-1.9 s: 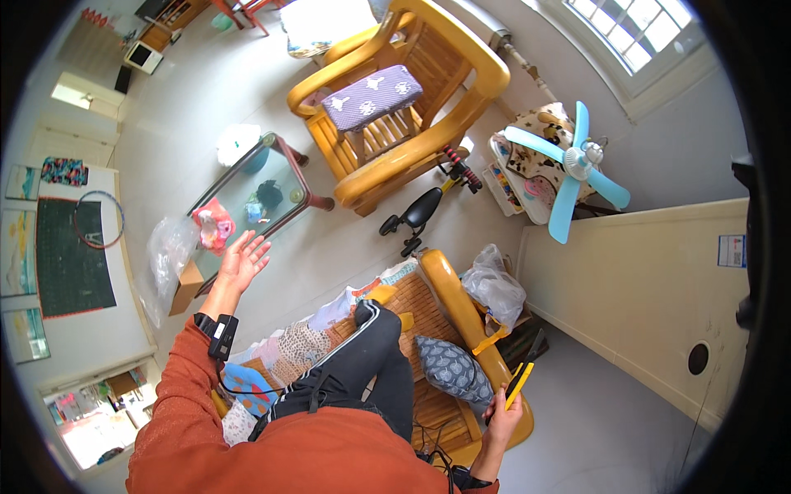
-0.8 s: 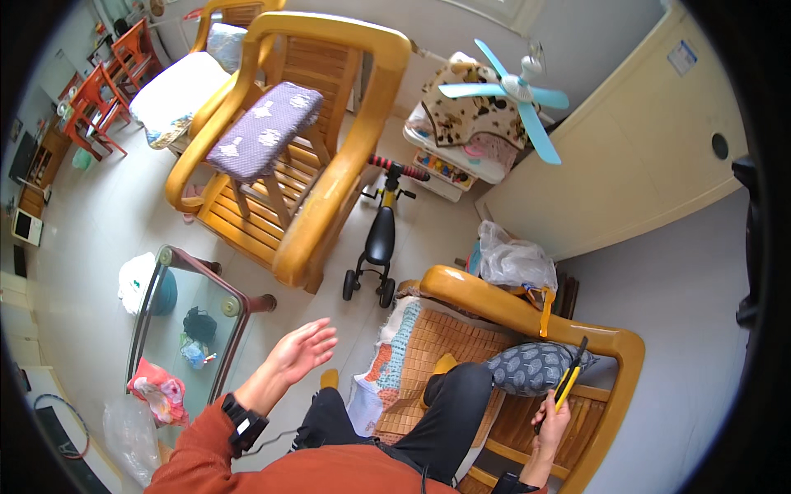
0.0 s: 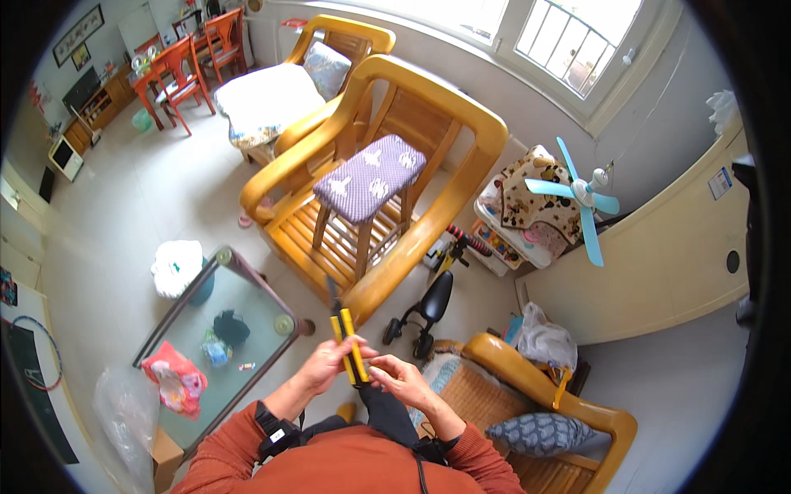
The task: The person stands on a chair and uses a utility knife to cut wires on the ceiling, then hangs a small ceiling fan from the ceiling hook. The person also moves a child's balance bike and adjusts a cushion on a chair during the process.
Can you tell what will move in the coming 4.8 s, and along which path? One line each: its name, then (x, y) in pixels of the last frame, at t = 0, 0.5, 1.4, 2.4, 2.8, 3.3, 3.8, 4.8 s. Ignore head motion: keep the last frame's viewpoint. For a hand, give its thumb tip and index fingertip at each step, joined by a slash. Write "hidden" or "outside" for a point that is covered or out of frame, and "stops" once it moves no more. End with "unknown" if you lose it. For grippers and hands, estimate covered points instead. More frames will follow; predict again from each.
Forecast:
yellow and black utility knife: (347, 342) (331, 295) (374, 292) (398, 286) (410, 292) (393, 321) (385, 342) outside
black and yellow child's balance bike: (442, 278) (442, 278) (439, 283) (400, 340) (390, 362) (371, 393) (344, 425) hidden
left hand: (348, 337)/(364, 341) (340, 302)/(339, 305) (381, 303)/(379, 306) (401, 298)/(402, 291) (412, 303)/(408, 299) (389, 332)/(387, 329) (374, 353)/(373, 352) outside
right hand: (375, 367)/(373, 364) (455, 308)/(453, 316) (436, 319)/(428, 322) (389, 381)/(378, 384) (365, 404)/(359, 406) (341, 431)/(335, 431) (308, 462)/(302, 461) unknown

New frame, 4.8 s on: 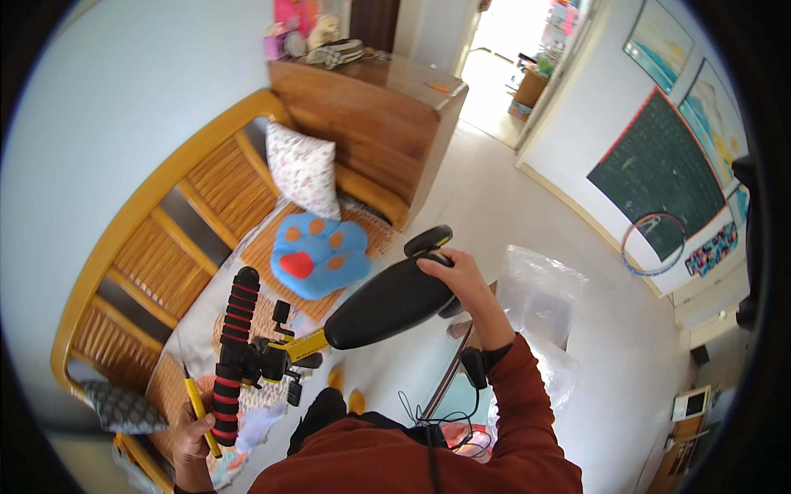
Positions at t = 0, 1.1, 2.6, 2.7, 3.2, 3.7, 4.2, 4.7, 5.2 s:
yellow and black utility knife: (198, 408) (497, 148) (555, 184) (554, 191) (529, 240) (514, 216) (512, 216) (507, 215) (470, 327)
black and yellow child's balance bike: (331, 333) (566, 196) (580, 239) (578, 241) (556, 259) (538, 231) (535, 231) stops
left hand: (212, 419)/(224, 392) (504, 159)/(504, 160) (557, 193)/(554, 193) (557, 201)/(555, 200) (535, 249)/(532, 245) (521, 225)/(517, 221) (517, 225)/(512, 221) (516, 226)/(510, 223) (487, 315)/(471, 314)
right hand: (424, 263)/(426, 263) (635, 211)/(640, 213) (617, 273)/(616, 277) (616, 272)/(615, 276) (594, 266)/(591, 270) (574, 240)/(573, 242) (570, 241)/(570, 245) (581, 220)/(577, 223) (543, 185)/(534, 185)

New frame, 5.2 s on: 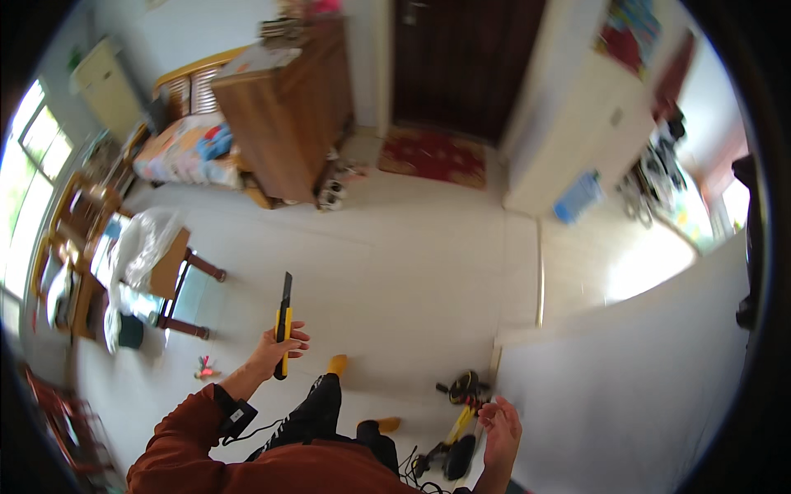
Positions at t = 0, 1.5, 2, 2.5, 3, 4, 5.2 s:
yellow and black utility knife: (283, 327) (87, 223) (94, 236) (79, 221) (68, 209) (56, 193) (50, 183)
wooden stool with purple checked cover: (114, 232) (114, 232) (114, 232) (114, 232) (114, 232) (114, 232) (52, 135)
left hand: (299, 349)/(303, 331) (88, 214)/(86, 218) (98, 223)/(97, 231) (88, 222)/(90, 220) (67, 206)/(67, 208) (56, 190)/(56, 195) (51, 179)/(51, 185)
right hand: (500, 416)/(498, 403) (126, 67)/(122, 69) (107, 82)/(105, 85) (76, 123)/(74, 127) (78, 95)/(76, 97) (54, 170)/(59, 173) (59, 123)/(60, 128)

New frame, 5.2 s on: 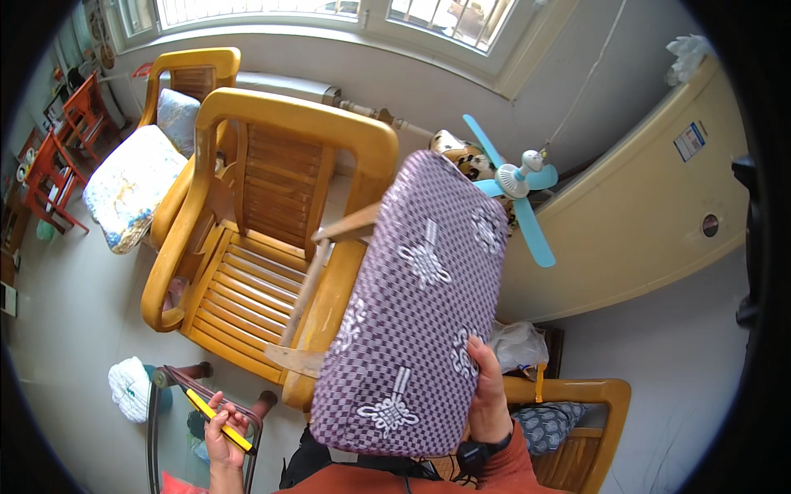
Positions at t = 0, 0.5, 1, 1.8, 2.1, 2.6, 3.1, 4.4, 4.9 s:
yellow and black utility knife: (213, 414) (236, 400) (260, 400) (269, 415) (285, 404) (432, 323) (670, 250) (661, 91) (655, 47)
wooden stool with purple checked cover: (414, 309) (461, 322) (451, 303) (424, 289) (425, 295) (425, 295) (425, 295) hidden hidden
left hand: (225, 413)/(219, 394) (249, 399)/(243, 379) (272, 397)/(266, 383) (285, 412)/(273, 403) (302, 403)/(290, 393) (457, 332)/(453, 314) (519, 125)/(506, 120) unknown
right hand: (466, 342)/(450, 323) (496, 340)/(481, 334) (467, 320)/(460, 315) (425, 304)/(417, 303) (415, 314)/(407, 320) (442, 362)/(432, 333) (663, 264)/(656, 254) (668, 106)/(668, 107) (667, 67)/(665, 72)

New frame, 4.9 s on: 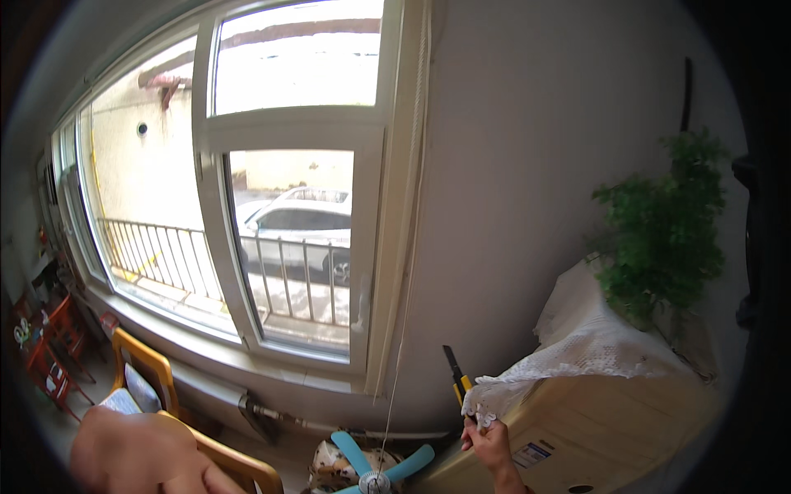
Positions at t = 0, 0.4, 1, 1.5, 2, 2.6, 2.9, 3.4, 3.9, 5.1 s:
yellow and black utility knife: (462, 388) (533, 331) (554, 327) (552, 326) (547, 327) (541, 332) (542, 335) stops
small light blue ceiling fan with cord: (376, 482) (376, 482) (386, 449) (371, 431) (345, 425) (353, 434) (360, 431) (390, 434) (379, 432) (374, 446)
right hand: (466, 422)/(464, 426) (528, 377)/(514, 362) (549, 362)/(537, 352) (546, 362)/(538, 352) (541, 363)/(536, 356) (537, 370)/(532, 358) (538, 374)/(532, 360) (534, 376)/(529, 364) (538, 378)/(537, 373) (535, 375)/(532, 365)

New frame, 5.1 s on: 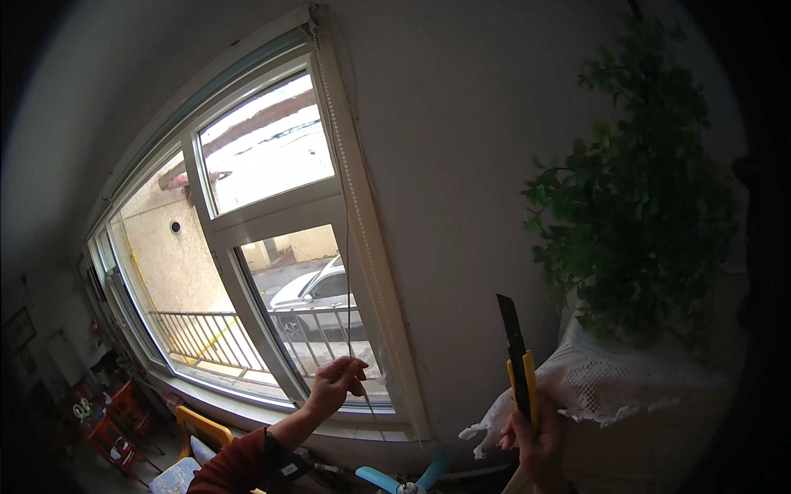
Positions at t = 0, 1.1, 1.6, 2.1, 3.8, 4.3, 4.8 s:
yellow and black utility knife: (520, 374) (571, 366) (564, 362) (563, 365) (491, 364) (405, 301) (434, 189)
small light blue ceiling fan with cord: (409, 488) (368, 480) (375, 481) (382, 479) (363, 483) stops
left hand: (356, 364)/(365, 367) (369, 357)/(378, 350) (387, 369)/(386, 353) (396, 368)/(390, 348) unknown
right hand: (515, 413)/(516, 402) (556, 392)/(558, 369) (554, 394)/(553, 374) (552, 397)/(552, 378) (486, 403)/(488, 386) (403, 330)/(410, 310) (421, 210)/(423, 212)

